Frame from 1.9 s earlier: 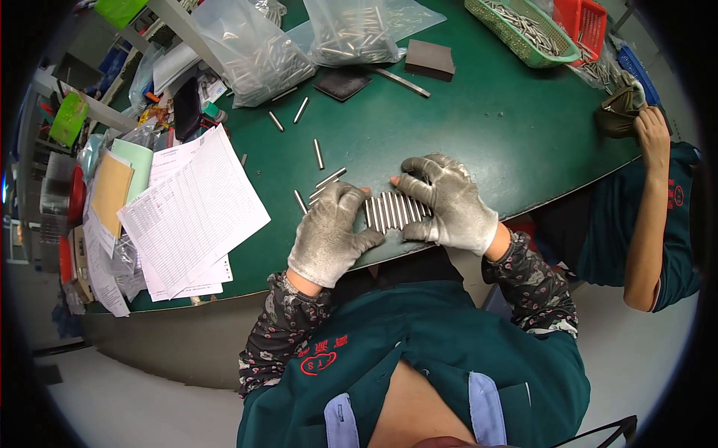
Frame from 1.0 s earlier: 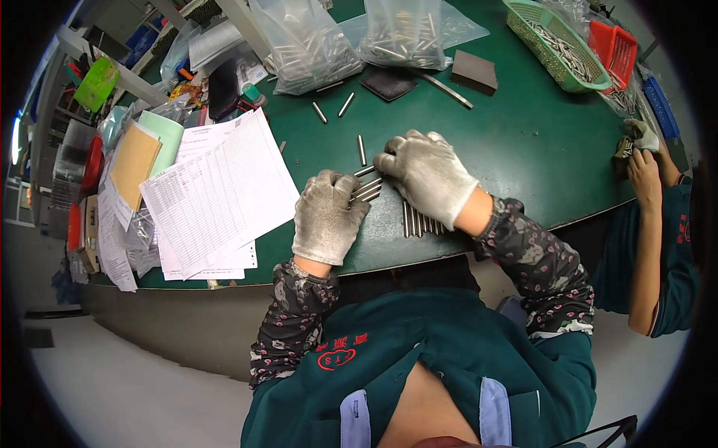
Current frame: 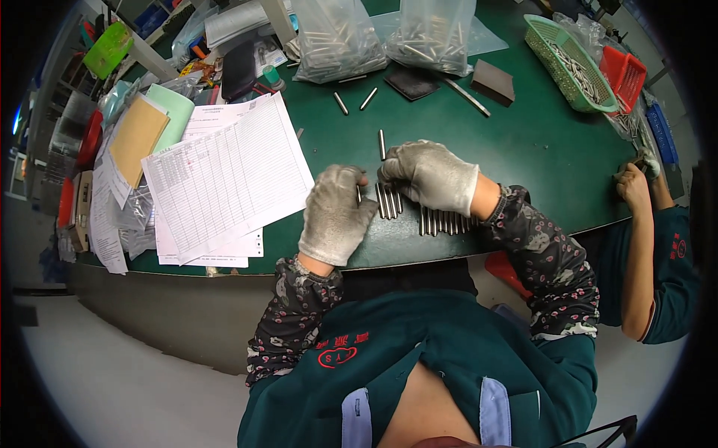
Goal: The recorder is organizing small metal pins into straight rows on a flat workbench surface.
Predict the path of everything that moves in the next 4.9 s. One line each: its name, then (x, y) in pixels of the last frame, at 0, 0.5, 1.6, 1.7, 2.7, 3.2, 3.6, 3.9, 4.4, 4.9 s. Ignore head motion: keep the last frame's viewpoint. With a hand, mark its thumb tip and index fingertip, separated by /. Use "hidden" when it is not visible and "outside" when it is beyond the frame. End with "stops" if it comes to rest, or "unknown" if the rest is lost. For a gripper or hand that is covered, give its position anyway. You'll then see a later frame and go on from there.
small cluster of metal pins: (388, 200) (398, 219) (396, 218) (396, 218) hidden hidden hidden hidden hidden hidden
single metal pin: (381, 144) (381, 144) (513, 220) (510, 219) hidden hidden hidden hidden hidden hidden
single metal pin: (359, 195) (377, 210) (369, 207) (369, 207) hidden hidden hidden hidden hidden hidden
left hand: (369, 204)/(366, 180) (382, 232)/(370, 196) (361, 222)/(368, 197) (358, 220)/(367, 198) (399, 246)/(404, 201) (394, 234)/(386, 189) (392, 230)/(387, 191) (386, 228)/(388, 189) (387, 235)/(375, 194) (395, 244)/(393, 199)
right hand: (401, 181)/(386, 181) (403, 195)/(385, 195) (518, 201)/(516, 194) (513, 203)/(510, 196) (475, 241)/(474, 186) (504, 205)/(509, 198) (503, 205)/(506, 200) (510, 196)/(507, 190) (517, 214)/(514, 202) (517, 214)/(511, 204)

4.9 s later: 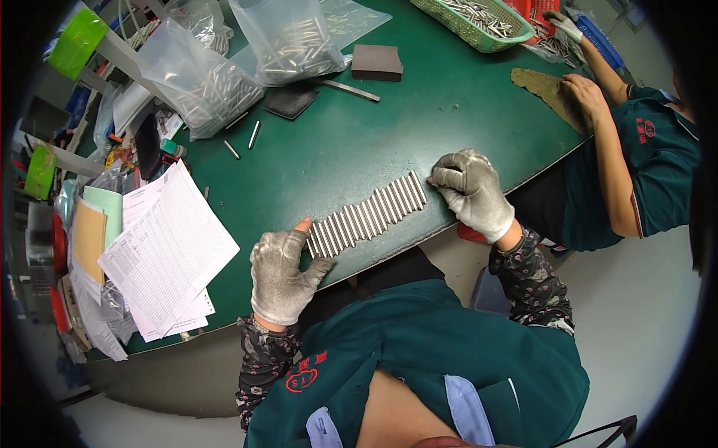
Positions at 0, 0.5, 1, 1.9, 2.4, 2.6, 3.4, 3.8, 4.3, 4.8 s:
single metal pin: hidden hidden hidden hidden hidden hidden (381, 249) (357, 244) (328, 238) (302, 232)
left hand: (327, 263)/(307, 223) (337, 262)/(321, 217) (312, 257)/(293, 220) (305, 256)/(296, 236) (327, 254)/(315, 228) (348, 254)/(322, 212) (378, 264)/(365, 235) (377, 307)/(361, 280) (332, 298)/(322, 257) (278, 250)/(269, 233)
right hand: (445, 189)/(434, 182) (451, 185)/(441, 177) (446, 184)/(439, 178) (426, 187)/(419, 180) (436, 184)/(432, 178) (435, 185)/(431, 177) (378, 269)/(371, 235) (359, 298)/(351, 302) (417, 206)/(409, 211) (456, 153)/(452, 152)

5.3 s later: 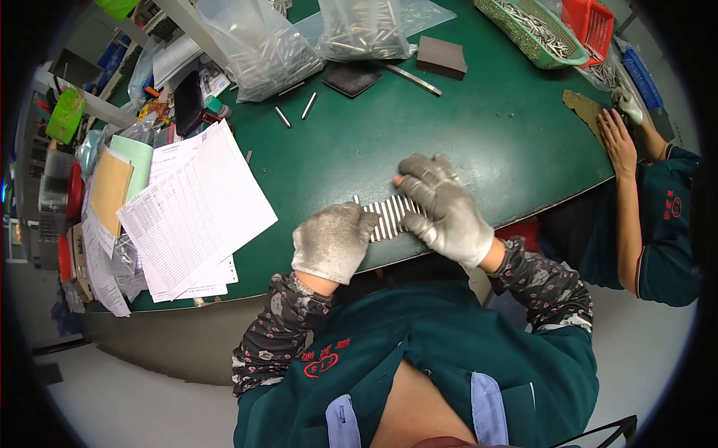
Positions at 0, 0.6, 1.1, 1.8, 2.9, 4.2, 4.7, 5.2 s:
batch of metal pins: (395, 215) (392, 228) (373, 285) hidden hidden (361, 172) (377, 174) (370, 172)
left hand: (369, 220)/(353, 224) (380, 293)/(381, 287) (344, 264)/(389, 245) (372, 270)/(375, 249) (378, 197)/(374, 164) (393, 193)/(376, 160) (397, 191)/(387, 159) (396, 187)/(386, 138)
right hand: (401, 224)/(402, 178) (381, 242)/(380, 220) (359, 299)/(362, 273) (344, 276)/(338, 251) (315, 172)/(320, 179) (372, 149)/(376, 145) (376, 124)/(368, 128) (347, 196)/(354, 146)

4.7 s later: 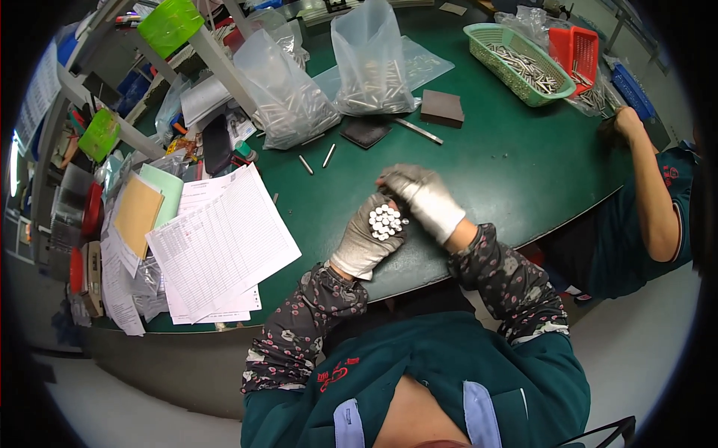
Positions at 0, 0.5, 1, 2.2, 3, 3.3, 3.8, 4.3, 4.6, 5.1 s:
batch of metal pins: (386, 222) (381, 220) hidden (407, 203) (397, 207) (393, 209) (399, 200) (405, 192) (407, 193) (411, 195)
left hand: (403, 236)/(394, 209) (402, 233)/(393, 190) (425, 243)/(417, 188) (367, 185)/(411, 182) (372, 190)/(383, 185) (401, 195)/(389, 171) (384, 188)/(382, 155) (388, 194)/(376, 160) (418, 181)/(413, 164) (361, 144)/(393, 165)
right hand: (384, 179)/(377, 182) (361, 242)/(366, 199) (389, 206)/(395, 203) (402, 170)/(404, 180) (417, 192)/(423, 193) (396, 174)/(384, 183) (369, 171)/(358, 177) (411, 156)/(401, 168) (402, 172)/(388, 173) (404, 165)/(399, 175)

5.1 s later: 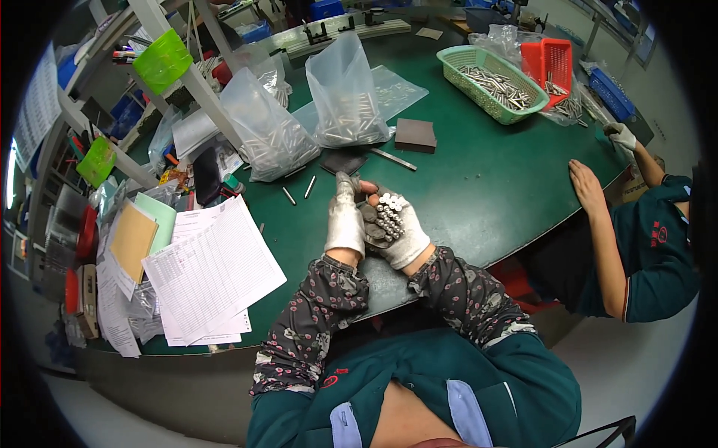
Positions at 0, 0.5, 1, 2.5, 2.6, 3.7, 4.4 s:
batch of metal pins: (389, 215) (392, 222) hidden (345, 48) (347, 51) (345, 96) (345, 96)
left hand: (340, 169)/(371, 188) (380, 186)/(375, 189) (399, 213)/(377, 192) (362, 213)/(363, 211) (361, 215)/(363, 212) (368, 224)/(369, 221) (352, 221)/(352, 222)
right hand: (382, 187)/(377, 197) (384, 193)/(369, 191) (382, 192)/(370, 196) (337, 26)/(340, 44) (338, 32)/(342, 51) (392, 132)/(392, 125) (449, 157)/(458, 157)

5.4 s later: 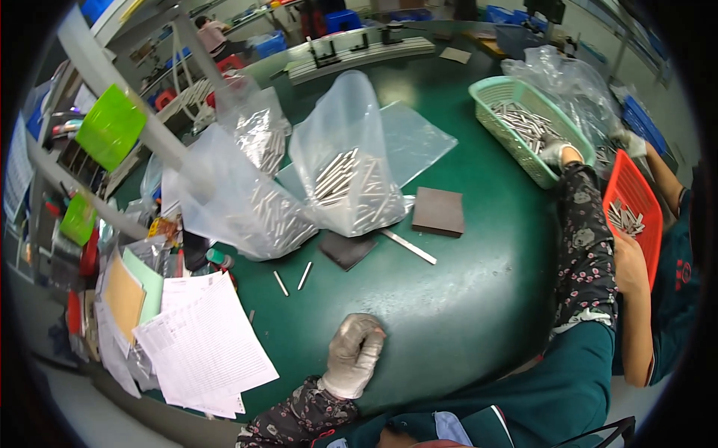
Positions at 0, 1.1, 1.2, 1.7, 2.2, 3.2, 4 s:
handful of metal pins: hidden hidden hidden hidden (548, 145) (360, 317) (374, 330)
left hand: (378, 333)/(377, 336) (400, 335)/(397, 334) (391, 332)/(388, 331) (380, 328)/(379, 328) (377, 325)/(375, 328) (365, 324)/(349, 286) (393, 359)/(355, 297)
right hand: (535, 164)/(538, 137) (569, 150)/(575, 134) (537, 151)/(541, 131) (540, 151)/(538, 133) (545, 127)/(548, 119) (362, 316)/(359, 296) (391, 332)/(382, 303)

